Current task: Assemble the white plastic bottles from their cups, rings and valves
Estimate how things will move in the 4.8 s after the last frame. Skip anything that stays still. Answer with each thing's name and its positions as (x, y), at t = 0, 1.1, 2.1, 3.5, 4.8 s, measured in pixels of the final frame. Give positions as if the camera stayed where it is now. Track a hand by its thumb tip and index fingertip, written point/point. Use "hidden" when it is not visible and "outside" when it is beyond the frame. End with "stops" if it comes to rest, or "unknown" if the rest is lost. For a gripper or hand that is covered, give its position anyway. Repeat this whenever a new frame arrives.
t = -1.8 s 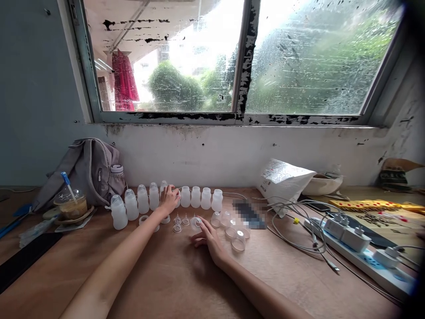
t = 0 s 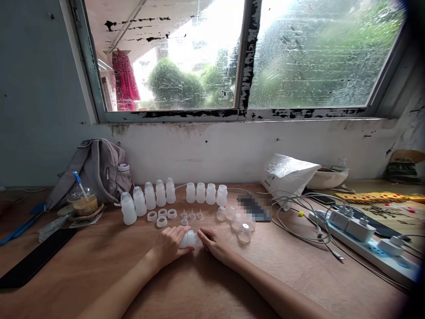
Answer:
white plastic bottle body: (185, 239) (183, 239) (186, 236) (187, 240) (187, 202)
white ring with clear valve: (197, 238) (196, 238) (198, 235) (199, 237) (194, 193)
clear plastic cap: (244, 237) (244, 237) (221, 217) (207, 237) (198, 190)
left hand: (194, 248)/(190, 229) (188, 246)/(185, 231) (192, 244)/(189, 227) (192, 245)/(187, 234) (168, 216)/(169, 211)
right hand: (197, 231)/(204, 244) (195, 248)/(192, 235) (222, 227)/(221, 222) (209, 235)/(210, 236) (196, 189)/(196, 187)

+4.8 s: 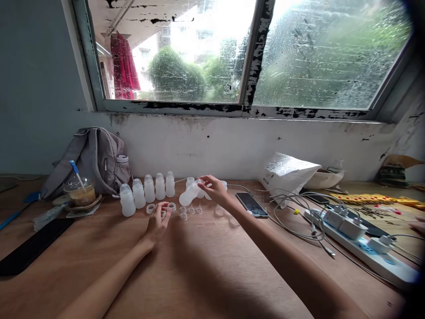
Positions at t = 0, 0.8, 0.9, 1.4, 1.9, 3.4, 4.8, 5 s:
white plastic bottle body: (188, 196) (178, 186) stops
white ring with clear valve: (196, 188) (180, 176) stops
white screw ring: (163, 214) hidden hidden hidden (177, 220) (184, 223) (213, 208) (211, 210)
clear silicone valve: (183, 215) (183, 215) (183, 215) (183, 214) (185, 216) (186, 218) (211, 206) (210, 209)
clear plastic cap: (200, 184) (181, 172) stops
left hand: (169, 209)/(169, 205) (163, 215)/(163, 214) (163, 216)/(163, 215) (171, 219)/(172, 217) (179, 225)/(179, 214) (180, 221)/(184, 218) (195, 187)/(192, 184) (194, 186)/(192, 183)
right hand: (198, 184)/(197, 181) (182, 175)/(179, 171) (182, 175)/(179, 171) (184, 216)/(187, 215) (187, 221)/(181, 218) (188, 219)/(188, 216) (214, 211)/(211, 200) (217, 210)/(210, 201)

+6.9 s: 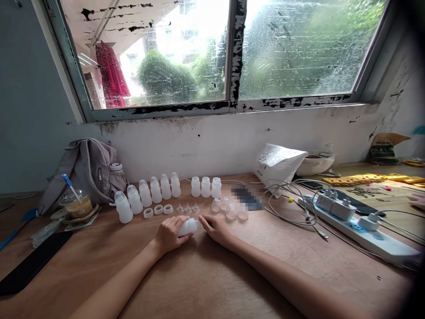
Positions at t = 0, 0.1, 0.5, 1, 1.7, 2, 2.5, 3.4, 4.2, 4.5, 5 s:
white plastic bottle body: (186, 228) (186, 228) (188, 233) (187, 233) (185, 228) (185, 228) (184, 228) (191, 237) (193, 238) (187, 224) (183, 189)
white screw ring: (196, 225) (195, 225) (197, 231) (195, 231) (194, 225) (195, 224) (193, 226) (203, 233) (202, 234) (194, 217) (183, 179)
clear silicone valve: hidden hidden hidden hidden (199, 222) (199, 222) (198, 223) (208, 233) hidden hidden hidden
clear plastic cap: (216, 206) (216, 206) (216, 206) (216, 206) (215, 205) (211, 204) (206, 219) (209, 233) (208, 235) (198, 213) (184, 174)
left hand: (191, 233)/(190, 218) (191, 233)/(189, 218) (195, 240)/(192, 225) (192, 238)/(191, 226) (191, 233)/(189, 220) (191, 233)/(189, 220) (190, 234)/(188, 220) (198, 243)/(195, 228) (201, 244)/(197, 229) (189, 228)/(189, 215) (170, 217)/(170, 207)
right hand: (200, 218)/(205, 228) (197, 224)/(197, 221) (196, 226)/(199, 231) (192, 231)/(199, 234) (213, 203)/(209, 200) (218, 204)/(214, 199) (213, 222)/(213, 216) (210, 225)/(213, 235) (207, 227)/(204, 233) (197, 212)/(198, 216) (183, 176)/(182, 172)

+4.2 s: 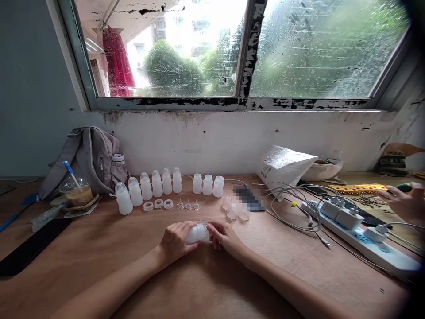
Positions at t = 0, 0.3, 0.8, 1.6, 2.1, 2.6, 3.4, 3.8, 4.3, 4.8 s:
white plastic bottle body: (193, 235) (188, 221) (186, 185) stops
white screw ring: (203, 232) (195, 214) (186, 175) stops
white screw ring: (168, 204) (168, 204) (168, 204) (168, 204) (168, 209) (171, 213) (181, 217) stops
clear silicone valve: (196, 206) (196, 206) (196, 206) (196, 206) (196, 206) (197, 206) (189, 212) (188, 213) (185, 213) (183, 213)
clear plastic cap: (208, 233) (199, 211) (187, 170) stops
left hand: (200, 242)/(197, 227) (189, 225)/(190, 212) (170, 212)/(170, 203) (170, 213)/(169, 204) (170, 213)/(169, 212) (174, 216)/(173, 211) (182, 223)/(181, 206) (183, 228)/(183, 211) (182, 218)/(182, 218) (178, 210)/(178, 209)
right hand: (207, 226)/(204, 231) (199, 210)/(199, 213) (186, 172)/(185, 168) (188, 170)/(187, 168) (187, 170)/(187, 165) (198, 206)/(199, 203) (194, 212)/(187, 213) (193, 213)/(187, 214) (194, 216)/(185, 214) (186, 215)/(186, 214)

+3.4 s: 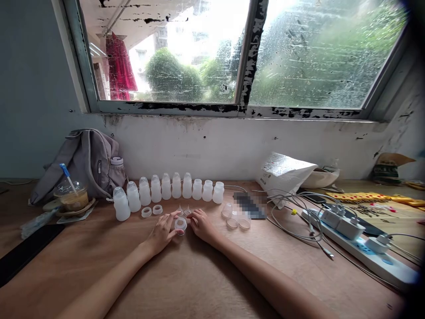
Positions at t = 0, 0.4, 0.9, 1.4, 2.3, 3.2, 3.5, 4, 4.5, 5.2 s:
white plastic bottle body: (197, 189) (197, 189) (197, 189) (197, 189) (197, 189) (195, 191) (199, 209) (193, 211) (190, 220) (192, 220)
white screw ring: (181, 224) (181, 228) (181, 229) (182, 226) (186, 223) (179, 220) (180, 222) (177, 213) (178, 218) (179, 218)
clear silicone valve: (189, 219) (188, 219) (185, 220) (183, 220) (187, 219) (180, 216) (181, 216) (172, 215) stops
left hand: (182, 230)/(181, 213) (182, 236)/(182, 217) (181, 225)/(182, 225) (178, 216)/(177, 215) (181, 229)/(187, 219) (178, 225)/(177, 221) (174, 224)/(179, 217) (170, 216)/(176, 211) (171, 218)/(175, 212) (173, 215)/(171, 221)
right hand: (194, 219)/(187, 219) (193, 219)/(187, 220) (194, 223)/(185, 220) (187, 222)/(186, 221) (187, 220)/(189, 216) (199, 189)/(198, 186) (199, 196)/(201, 196) (194, 218)/(195, 206) (192, 225)/(187, 210) (192, 225)/(188, 211)

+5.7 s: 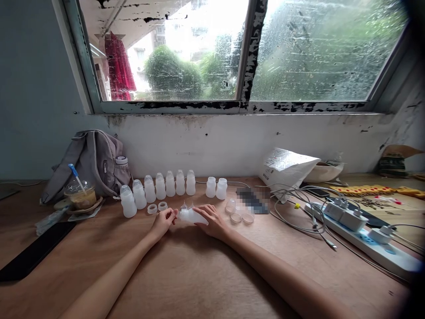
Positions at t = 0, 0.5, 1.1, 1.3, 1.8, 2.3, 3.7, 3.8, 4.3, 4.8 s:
white plastic bottle body: (197, 217) (197, 217) (197, 216) (197, 216) (197, 216) (197, 216) (186, 221) (184, 221) (185, 226) (184, 226)
white screw ring: (184, 215) (184, 215) (184, 214) (183, 215) (183, 215) (184, 214) (186, 202) (188, 203) (196, 212) (196, 212)
clear silicone valve: (178, 214) (178, 214) (178, 213) (178, 214) (177, 214) (178, 213) (187, 194) (189, 195) (201, 206) (201, 208)
left hand: (177, 210)/(176, 219) (178, 211)/(176, 219) (177, 209)/(175, 221) (177, 210)/(176, 221) (177, 209)/(175, 220) (178, 210)/(177, 215) (188, 217)/(187, 211) (187, 216)/(185, 211) (189, 219)/(190, 218) (188, 218)/(189, 220)
right hand: (197, 222)/(192, 208) (196, 223)/(192, 209) (196, 222)/(192, 208) (197, 222)/(192, 208) (196, 222)/(192, 208) (196, 223)/(192, 208) (191, 216)/(186, 212) (195, 210)/(190, 205) (201, 203)/(200, 207) (203, 203)/(203, 207)

